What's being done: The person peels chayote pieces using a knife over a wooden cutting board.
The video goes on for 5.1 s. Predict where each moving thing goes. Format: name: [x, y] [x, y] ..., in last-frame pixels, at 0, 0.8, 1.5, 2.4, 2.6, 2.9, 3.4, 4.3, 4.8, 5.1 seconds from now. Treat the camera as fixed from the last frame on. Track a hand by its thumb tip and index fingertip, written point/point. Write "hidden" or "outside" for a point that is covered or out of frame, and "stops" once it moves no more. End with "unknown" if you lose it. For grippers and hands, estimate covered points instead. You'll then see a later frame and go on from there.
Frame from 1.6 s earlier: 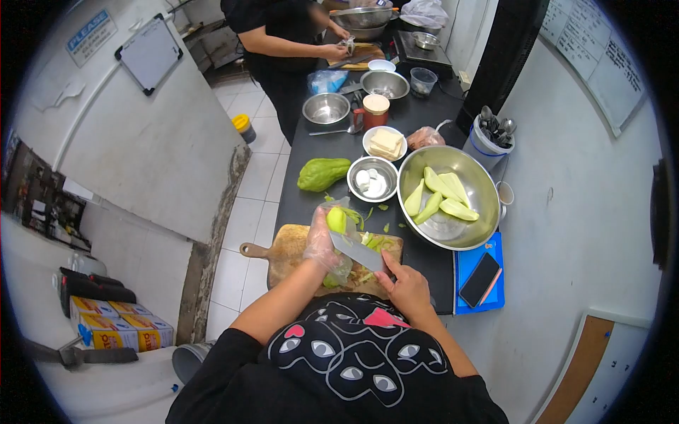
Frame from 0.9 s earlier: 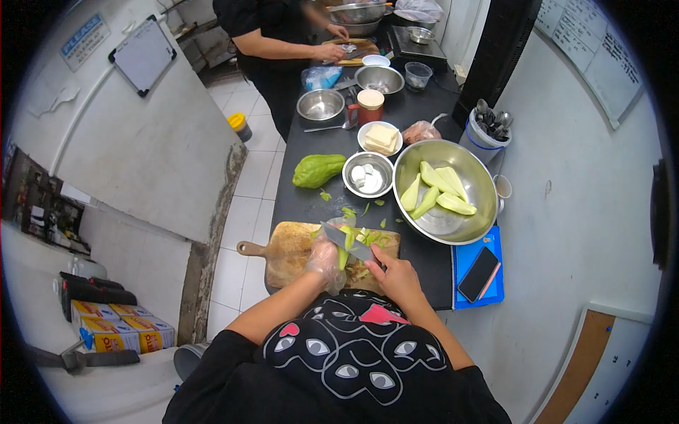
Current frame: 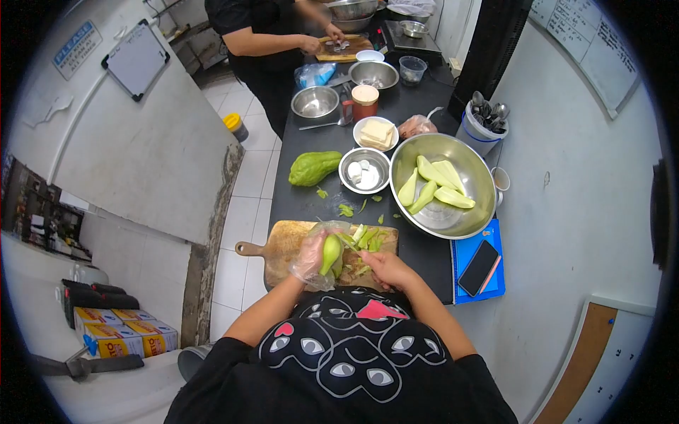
kitchen knife with black handle: [350, 245] [343, 232] [350, 226] [343, 232] [356, 230] [366, 236] [338, 250] [347, 210] [338, 208] [344, 218]
short chayote wedge: [330, 253] [339, 252] [347, 248] [342, 245] [337, 247] [323, 241] [311, 227] [339, 236] [342, 241] [315, 222]
left hand: [327, 230]/[339, 229] [333, 229]/[340, 235] [334, 225]/[347, 221] [334, 230]/[343, 222] [333, 227]/[346, 235] [311, 214]/[327, 221] [290, 206]/[306, 209] [316, 211]/[341, 213] [339, 223]/[350, 209] [327, 219]/[331, 210]
right hand: [362, 254]/[356, 260] [358, 251]/[359, 238] [365, 243]/[361, 255] [353, 244]/[352, 254] [366, 232]/[362, 253] [374, 239]/[370, 255] [357, 265]/[358, 252] [344, 253]/[356, 222] [343, 248]/[356, 220] [352, 250]/[360, 228]

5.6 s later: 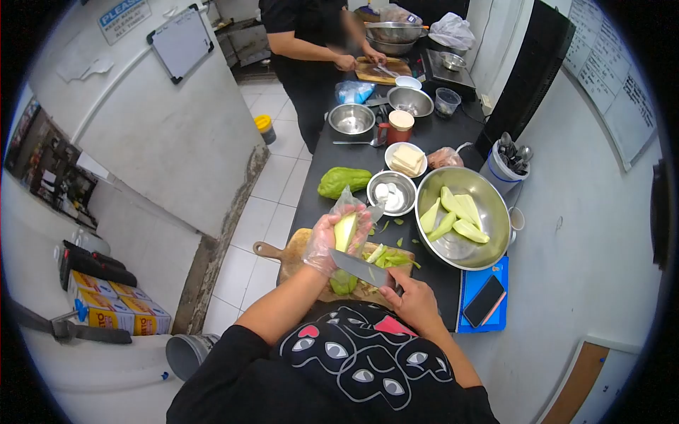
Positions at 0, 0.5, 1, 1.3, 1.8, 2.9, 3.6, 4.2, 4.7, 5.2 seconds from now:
kitchen knife with black handle: [367, 272] [376, 263] [381, 258] [373, 268] [385, 259] [396, 282] [390, 285] [390, 285] [392, 286] [414, 284]
short chayote wedge: [344, 232] [346, 240] [348, 244] [347, 242] [351, 253] [418, 231] [470, 241] stops
long chayote wedge: [349, 282] [349, 282] [349, 282] [349, 282] [349, 282] [349, 282] [349, 282] [349, 282] [354, 276] [365, 251]
green-skinned chayote wedge: [338, 284] [338, 284] [338, 284] [338, 284] [338, 284] [338, 284] [338, 284] [326, 263] [332, 281] [332, 281]
left hand: [337, 217]/[350, 207] [332, 211]/[353, 215] [333, 216]/[358, 218] [330, 213]/[358, 222] [336, 221]/[361, 231] [416, 198]/[429, 209] [306, 247]/[298, 238] [320, 263]/[318, 242] [352, 269]/[356, 270] [362, 260]/[369, 245]
right hand: [381, 290]/[390, 273] [390, 282]/[400, 265] [392, 277]/[394, 270] [389, 285]/[396, 273] [392, 274]/[403, 263] [402, 291]/[409, 293] [403, 304]/[401, 296] [401, 302]/[400, 292] [404, 304]/[406, 291] [414, 292]/[416, 280]

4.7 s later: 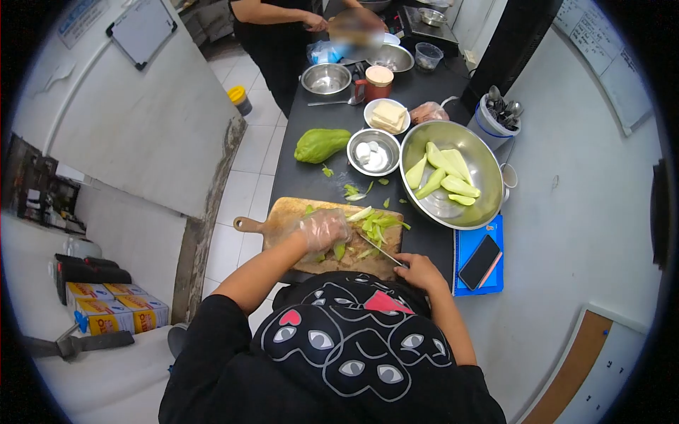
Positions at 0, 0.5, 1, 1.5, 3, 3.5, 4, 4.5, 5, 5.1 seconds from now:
kitchen knife with black handle: [382, 251] [405, 249] [367, 215] [414, 180] [356, 235] [364, 221] [374, 209] [369, 214] stops
long chayote wedge: [339, 244] [349, 216] [331, 173] [371, 173] [315, 207] [318, 209] [328, 221] [337, 215] stops
left hand: [337, 236]/[341, 237] [347, 226]/[353, 209] [310, 163]/[333, 160] [340, 170]/[360, 146] [303, 148]/[323, 150] [303, 152]/[325, 156] [320, 163]/[339, 168] [325, 168]/[340, 171] [329, 167]/[346, 169] [329, 167]/[348, 169]
right hand: [396, 270]/[397, 256] [405, 258]/[406, 244] [386, 253]/[392, 227] [386, 223]/[386, 204] [371, 256]/[384, 233] [374, 242]/[390, 219] [382, 231]/[400, 209] [374, 225]/[376, 219] [376, 227]/[371, 235] [375, 227]/[373, 230]

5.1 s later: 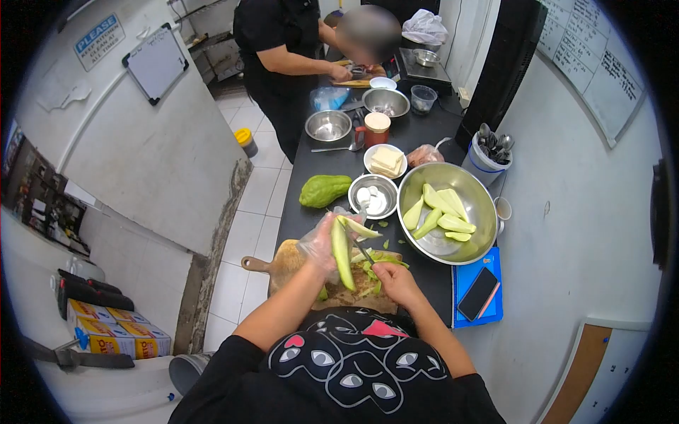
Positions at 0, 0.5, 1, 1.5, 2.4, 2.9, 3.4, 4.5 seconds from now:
kitchen knife with black handle: [366, 254] [364, 248] [368, 248] [367, 248] [370, 237] [366, 233] [370, 222] [366, 252]
long chayote wedge: [342, 253] [349, 257] [355, 261] [353, 268] [361, 270] [359, 270] [363, 257] [342, 276]
left hand: [331, 212]/[348, 214] [346, 228]/[349, 215] [356, 241]/[359, 229] [361, 245]/[358, 238] [366, 251]/[361, 240] [366, 252]/[361, 242] [332, 224]/[360, 227] [349, 269]/[347, 271]
right hand: [374, 266]/[372, 270] [375, 267]/[378, 263] [374, 267]/[379, 259] [375, 265]/[383, 247] [373, 252]/[374, 243] [373, 248]/[370, 247] [376, 242]/[380, 233] [374, 252]/[366, 265]

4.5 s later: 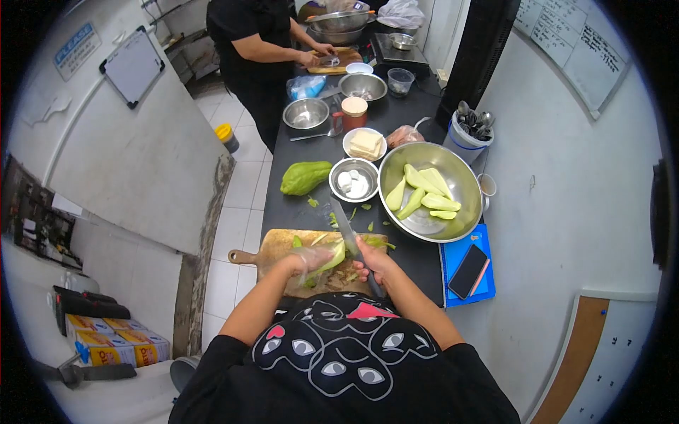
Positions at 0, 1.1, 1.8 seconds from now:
kitchen knife with black handle: [349, 235] [364, 188] [334, 235]
long chayote wedge: [328, 261] [339, 231] [306, 215]
left hand: [334, 253]/[333, 256] [329, 204]/[347, 214] [290, 185]/[307, 191]
right hand: [358, 235]/[350, 248] [351, 227]/[361, 207] [353, 258]/[360, 234]

